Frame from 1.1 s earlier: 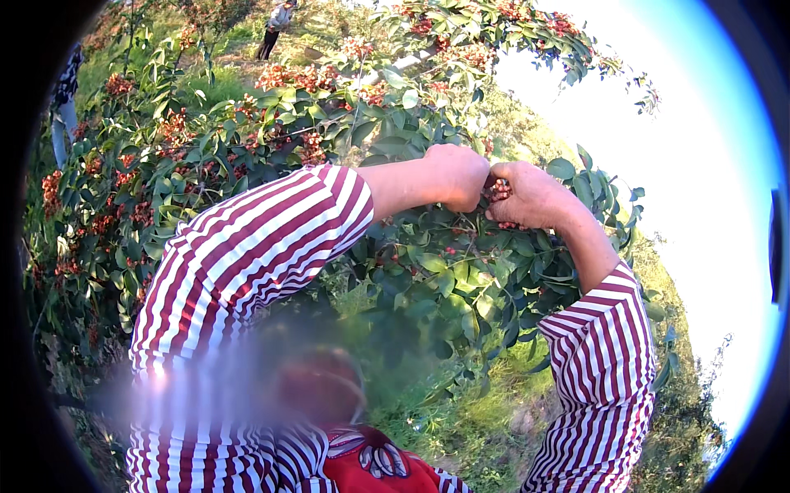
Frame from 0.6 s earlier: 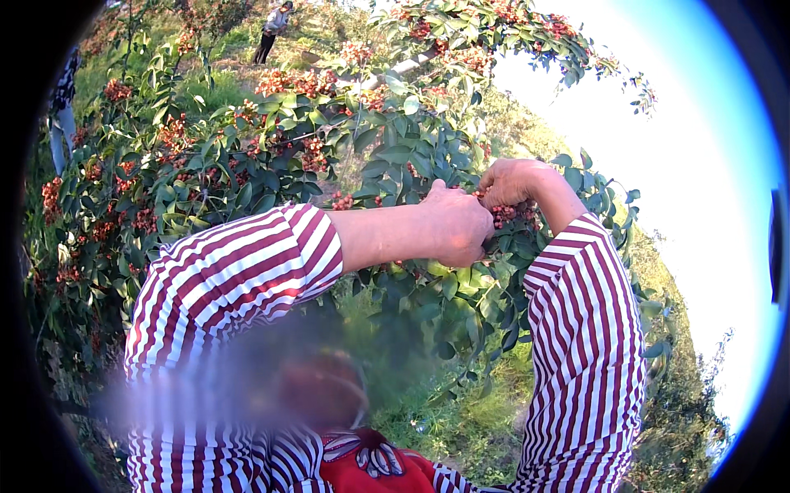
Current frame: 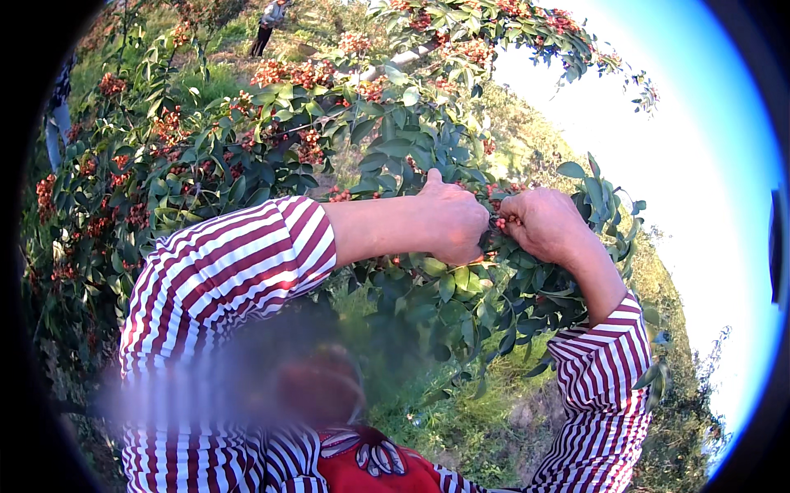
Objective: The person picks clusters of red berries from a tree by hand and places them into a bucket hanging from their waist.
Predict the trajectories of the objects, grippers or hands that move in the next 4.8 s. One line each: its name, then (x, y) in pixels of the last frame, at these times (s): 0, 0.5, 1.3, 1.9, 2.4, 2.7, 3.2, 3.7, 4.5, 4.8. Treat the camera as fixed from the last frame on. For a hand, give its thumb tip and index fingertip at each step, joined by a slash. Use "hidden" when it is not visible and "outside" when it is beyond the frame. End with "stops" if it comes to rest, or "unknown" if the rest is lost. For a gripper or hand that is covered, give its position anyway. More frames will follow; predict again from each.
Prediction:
bunch of red berries: (502, 223) (525, 192) (510, 193) (517, 177) (510, 216) (533, 194) (533, 193) (525, 200) (534, 191) (527, 202)
left hand: (469, 255)/(456, 240) (490, 212)/(480, 200) (471, 195)/(474, 194) (449, 191)/(446, 190) (459, 202)/(459, 197) (491, 209)/(495, 205) (498, 209)/(498, 202) (496, 207)/(501, 204) (504, 208)/(506, 202) (499, 202)/(500, 197)
right hand: (514, 221)/(513, 224) (521, 206)/(526, 202) (528, 206)/(530, 196) (528, 186)/(532, 181) (512, 225)/(519, 222) (535, 200)/(544, 199) (531, 201)/(539, 204) (523, 212)/(527, 212) (534, 201)/(542, 200) (529, 213)/(534, 212)

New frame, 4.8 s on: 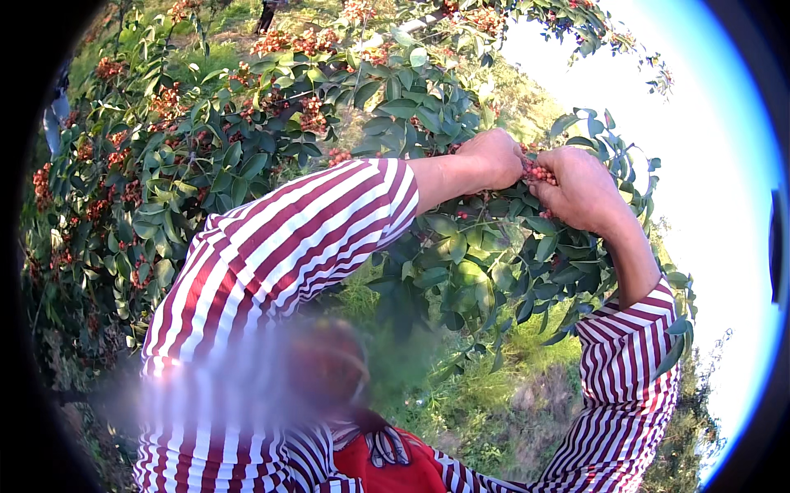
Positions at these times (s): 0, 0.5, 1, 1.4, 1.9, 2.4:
bunch of red berries: (541, 174) (590, 145) (563, 360) (479, 374) (446, 390) (427, 393)
left hand: (510, 174)/(512, 170) (542, 171)/(528, 167) (509, 190)/(515, 182) (509, 199)/(499, 188) (514, 172)/(515, 167) (519, 165)/(516, 165)
right hand: (543, 186)/(548, 185) (574, 112)/(571, 123) (565, 354)/(562, 344) (484, 366)/(478, 363) (439, 378)/(440, 375) (423, 388)/(421, 385)

